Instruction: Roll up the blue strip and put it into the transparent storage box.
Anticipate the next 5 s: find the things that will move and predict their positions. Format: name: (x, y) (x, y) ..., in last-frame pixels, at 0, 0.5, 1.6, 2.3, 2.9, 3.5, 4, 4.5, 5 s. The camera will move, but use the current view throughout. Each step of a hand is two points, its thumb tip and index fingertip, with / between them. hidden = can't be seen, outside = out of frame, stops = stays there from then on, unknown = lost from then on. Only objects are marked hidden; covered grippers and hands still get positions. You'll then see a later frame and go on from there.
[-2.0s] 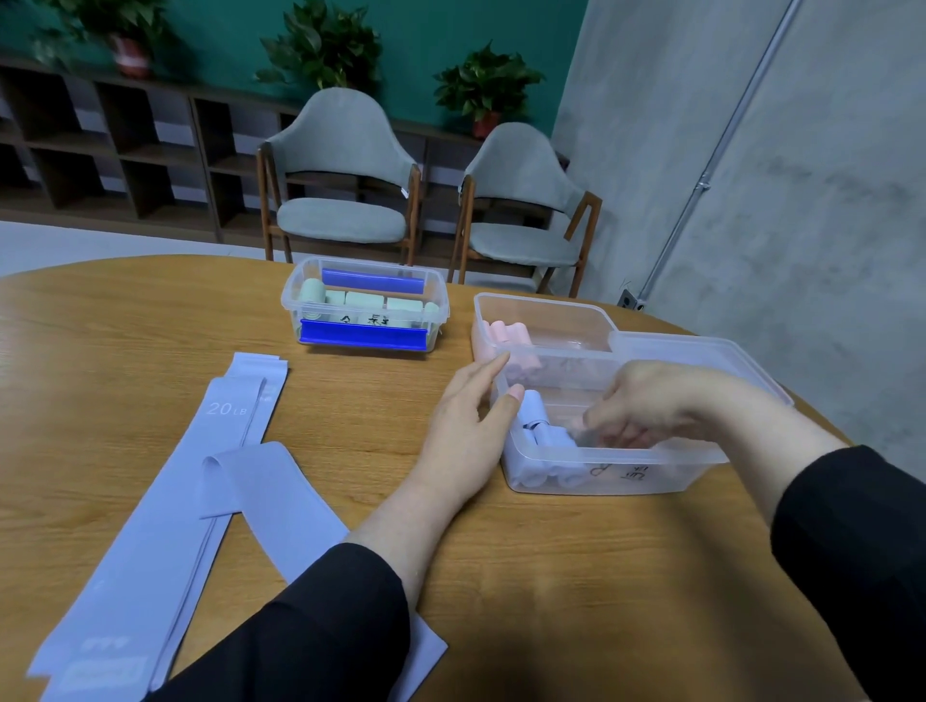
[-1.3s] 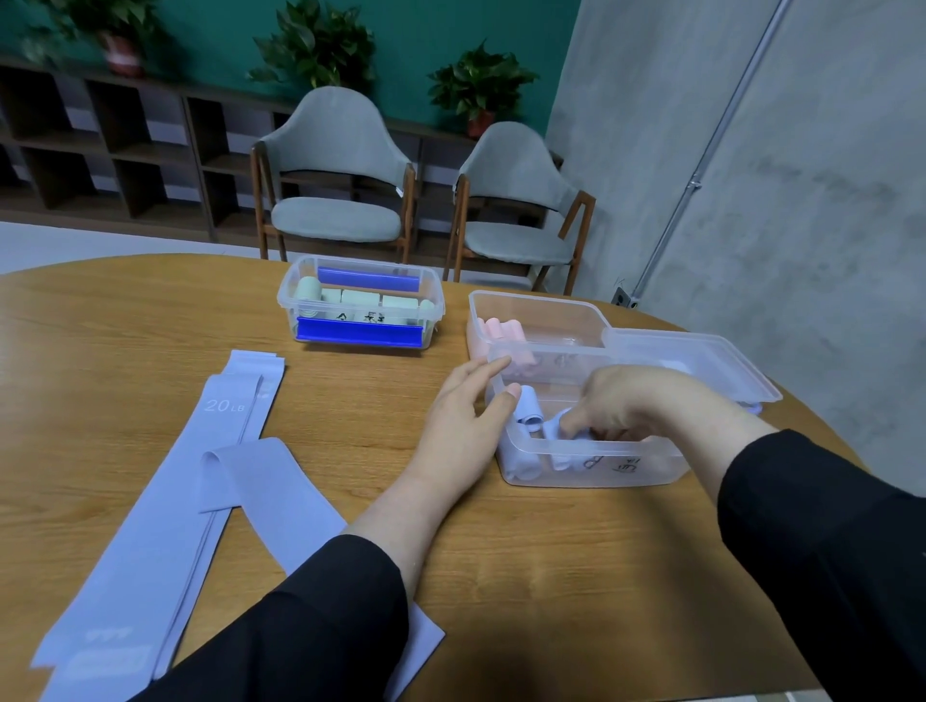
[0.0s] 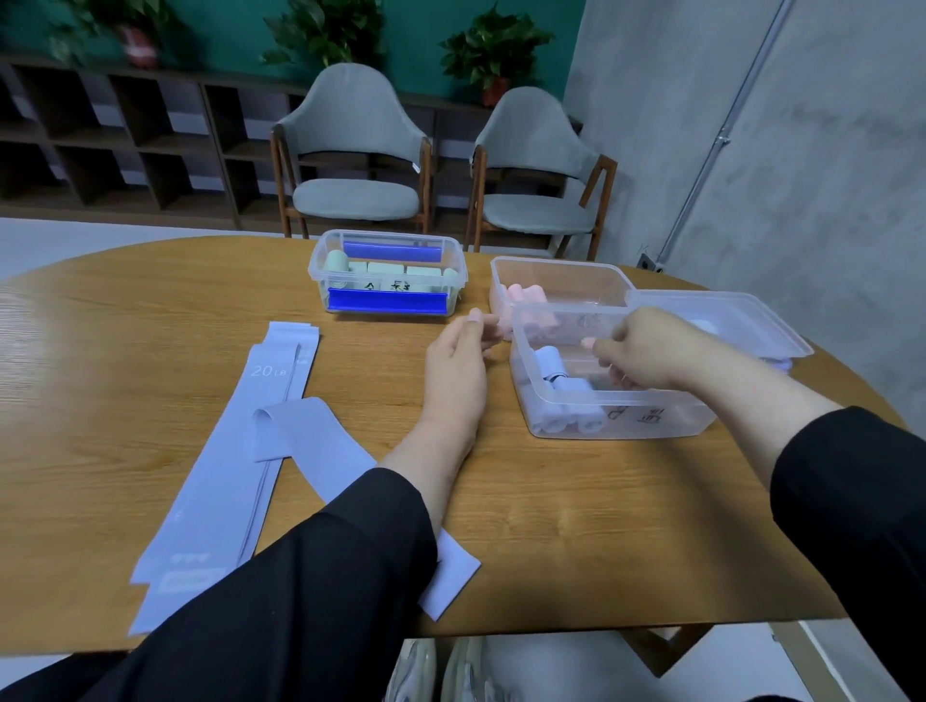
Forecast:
blue resistance band strip: (340, 466) (340, 466) (384, 436) (396, 378) (419, 452) (420, 440) (419, 434) (419, 437) (423, 442)
left hand: (472, 317)/(503, 326) (375, 305)/(389, 327) (399, 357)/(365, 404) (377, 252)/(408, 263) (386, 374)/(376, 389) (429, 474)/(411, 496) (445, 507)/(420, 507) (432, 534)/(423, 513) (429, 529)/(412, 531)
right hand: (587, 341)/(611, 375) (443, 398)/(468, 431) (438, 420)/(401, 393) (418, 430)/(401, 423) (420, 524)/(438, 519) (434, 538)/(439, 552) (445, 509)/(448, 513) (442, 516)/(441, 530) (437, 530)/(432, 528)

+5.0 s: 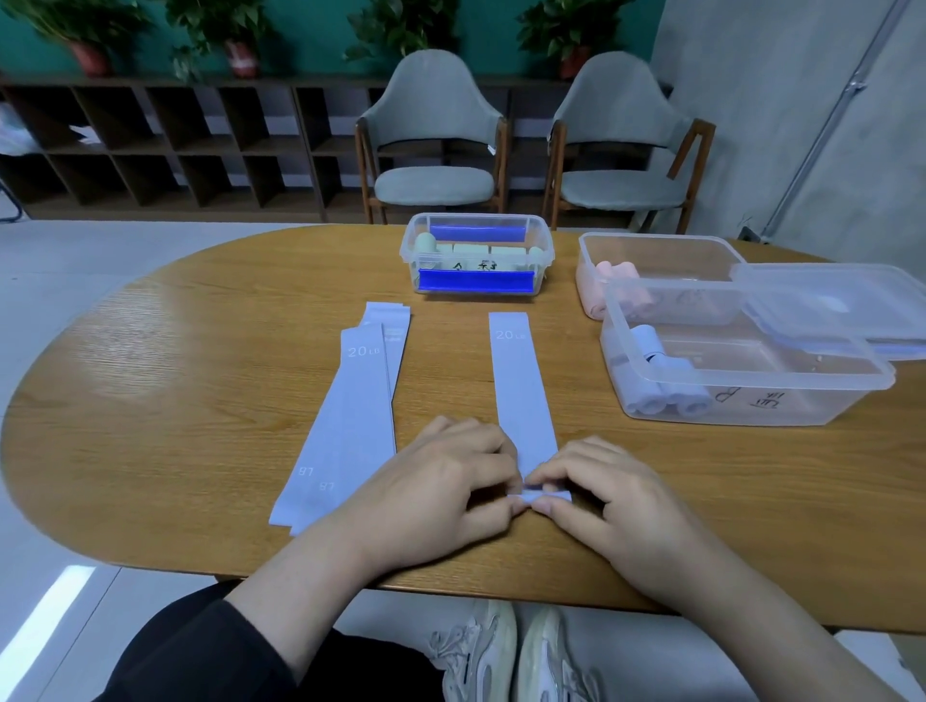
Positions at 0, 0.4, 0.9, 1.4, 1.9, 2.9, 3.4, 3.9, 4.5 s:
left hand: (526, 500)/(510, 500) (522, 494)/(509, 486) (521, 481)/(510, 481) (521, 476)/(514, 475) (522, 470)/(513, 457) (521, 443)/(518, 441) stops
right hand: (535, 501)/(529, 499) (538, 492)/(532, 496) (533, 486)/(532, 484) (538, 485)/(526, 477) (538, 476)/(528, 468) (539, 458)/(531, 444) (539, 451)/(536, 449) (539, 450)/(534, 444) (539, 454)/(535, 435)

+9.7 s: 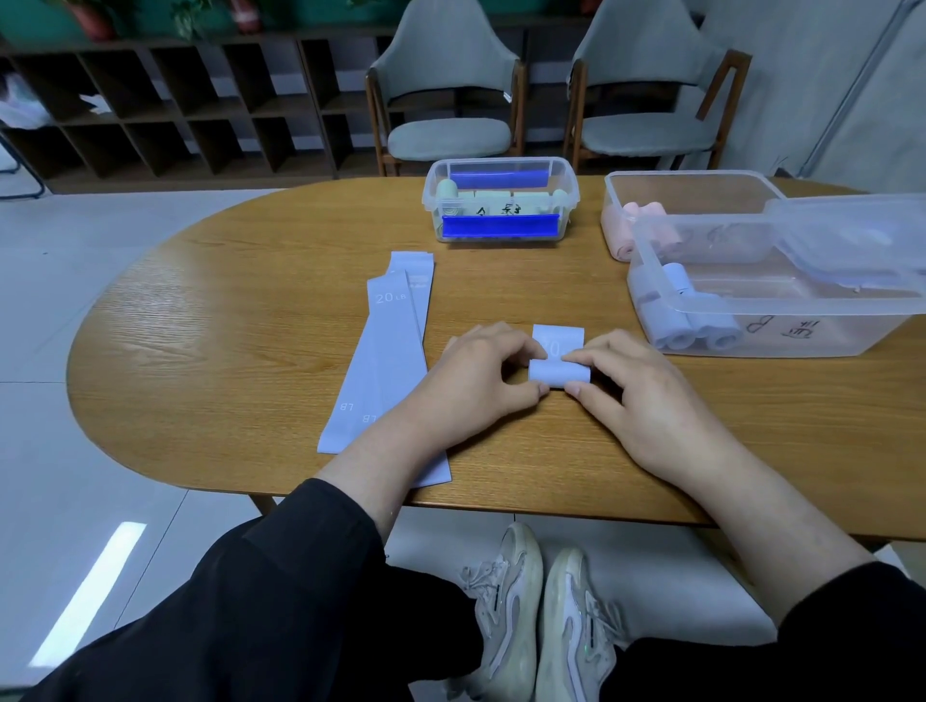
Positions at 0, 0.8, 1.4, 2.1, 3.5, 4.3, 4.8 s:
blue resistance band strip: (558, 368) (560, 369) (559, 371) (563, 357) (746, 220) (717, 272) (708, 275)
left hand: (545, 383)/(546, 362) (545, 375)/(546, 360) (544, 379)/(543, 362) (544, 342)/(545, 341) (672, 183)/(697, 216) (661, 246)/(653, 219) (663, 245)/(646, 219)
right hand: (572, 387)/(567, 365) (570, 390)/(569, 366) (571, 385)/(565, 362) (560, 370)/(561, 351) (742, 225)/(739, 220) (731, 269)/(747, 260) (698, 282)/(727, 279)

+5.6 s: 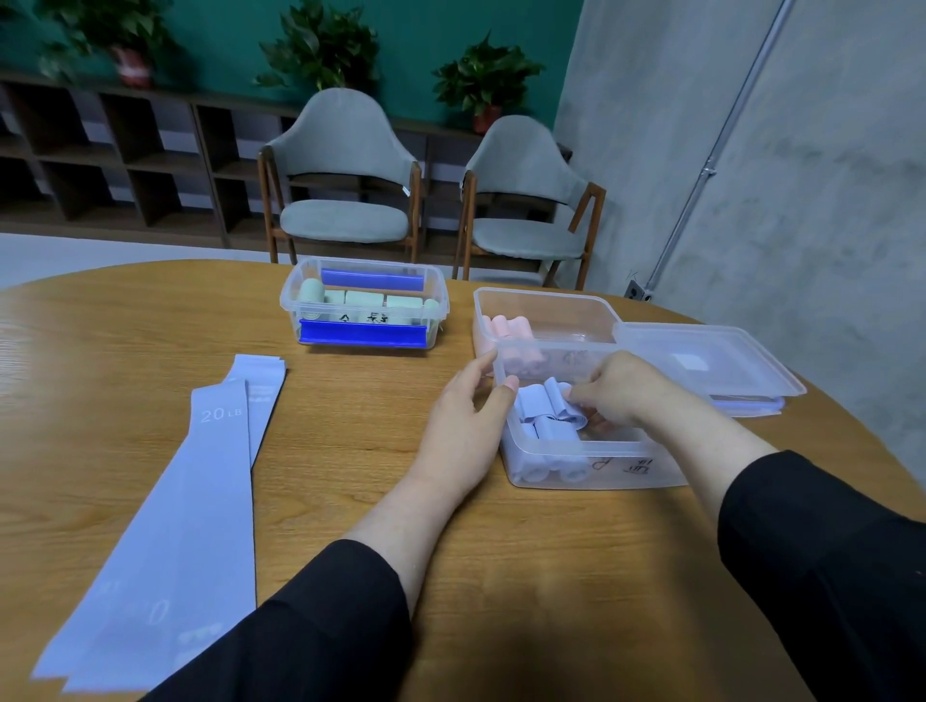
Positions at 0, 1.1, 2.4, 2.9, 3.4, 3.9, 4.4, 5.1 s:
blue resistance band strip: (566, 405) (601, 444) stops
blue resistance band strip: (194, 521) (194, 521) (194, 521) (194, 521) (176, 525) (221, 447) (397, 520) (392, 520)
left hand: (514, 378)/(508, 347) (509, 381)/(511, 350) (449, 338)/(479, 348) (175, 368)/(197, 358) (207, 403)/(213, 388) (258, 289)/(287, 288) (363, 411)/(363, 386) (391, 678)/(382, 645)
right hand: (571, 400)/(582, 416) (591, 437)/(624, 428) (565, 310)/(584, 357) (267, 455)/(262, 434) (207, 488)/(216, 444) (263, 462)/(266, 481) (414, 509)/(443, 459) (411, 660)/(422, 660)

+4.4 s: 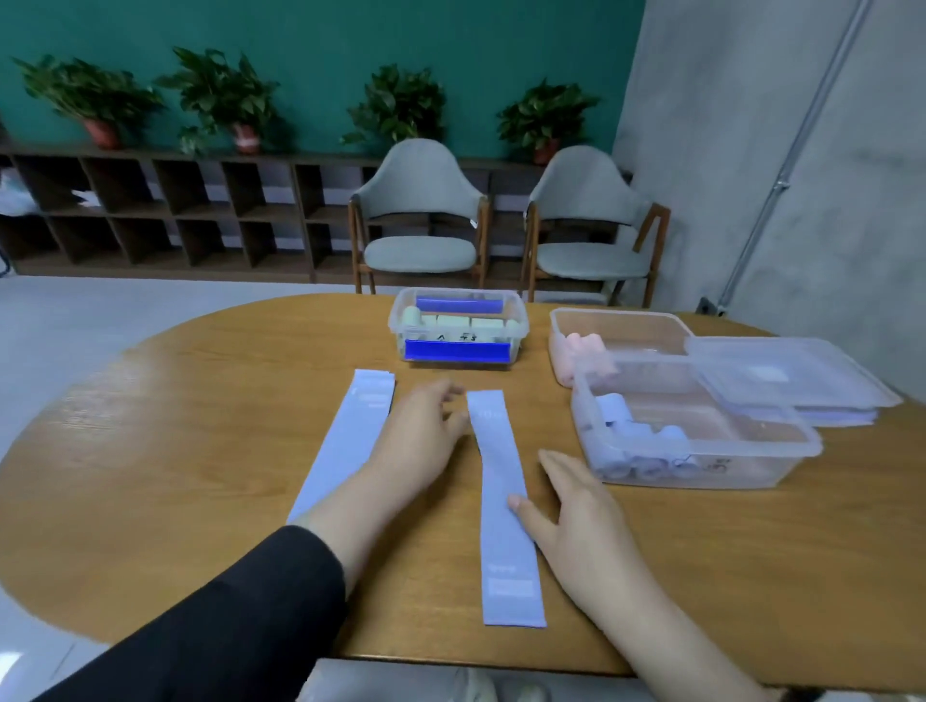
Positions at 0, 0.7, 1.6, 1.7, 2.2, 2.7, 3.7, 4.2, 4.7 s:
blue resistance band strip: (503, 499) (501, 497) (498, 487) (498, 485) (496, 481) (494, 483) (496, 485) (505, 486) (503, 493)
left hand: (466, 413)/(464, 393) (508, 621)/(498, 596) (498, 572)/(491, 570) (499, 570)/(492, 570) (497, 557)/(491, 555) (496, 553)/(489, 543) (492, 545)/(489, 525) (485, 518)/(496, 514) (488, 525)/(492, 516)
right hand: (513, 495)/(534, 456) (523, 609)/(532, 610) (518, 572)/(518, 581) (521, 571)/(516, 581) (515, 557)/(511, 566) (510, 553)/(511, 549) (512, 545)/(507, 523) stops

